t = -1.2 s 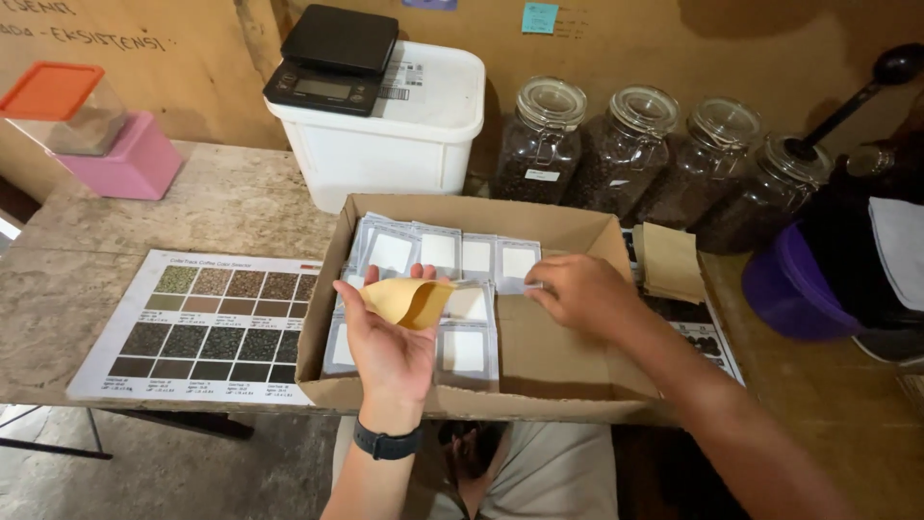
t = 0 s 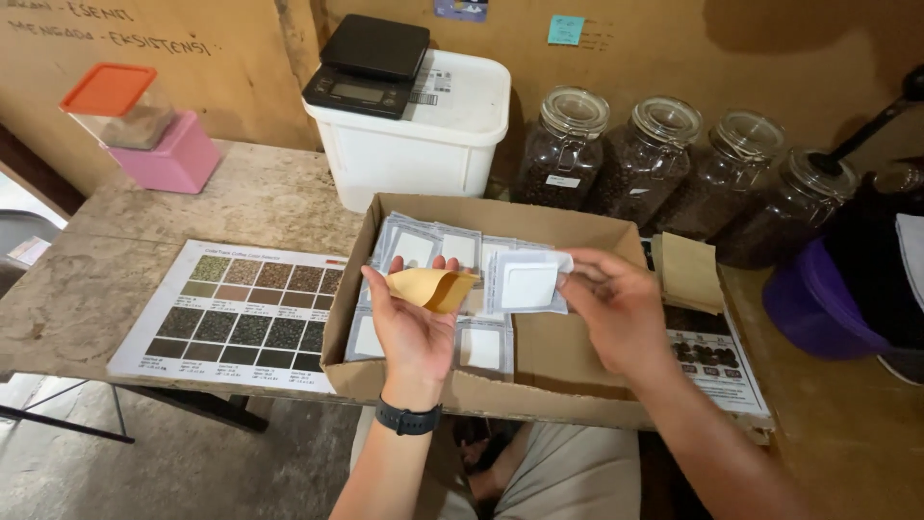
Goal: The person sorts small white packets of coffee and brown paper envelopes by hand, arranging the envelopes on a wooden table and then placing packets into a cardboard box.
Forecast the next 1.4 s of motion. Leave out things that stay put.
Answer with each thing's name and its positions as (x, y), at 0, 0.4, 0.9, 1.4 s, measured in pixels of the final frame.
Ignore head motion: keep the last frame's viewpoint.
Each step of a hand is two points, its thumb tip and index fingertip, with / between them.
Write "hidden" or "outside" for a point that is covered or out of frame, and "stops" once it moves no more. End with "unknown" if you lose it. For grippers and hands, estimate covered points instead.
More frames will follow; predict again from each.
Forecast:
white drip coffee packet: (530, 282) (471, 308) (467, 303) (460, 304)
right hand: (557, 282)/(554, 252) (504, 333)/(485, 322) (501, 332)/(482, 322) (488, 322)/(466, 314)

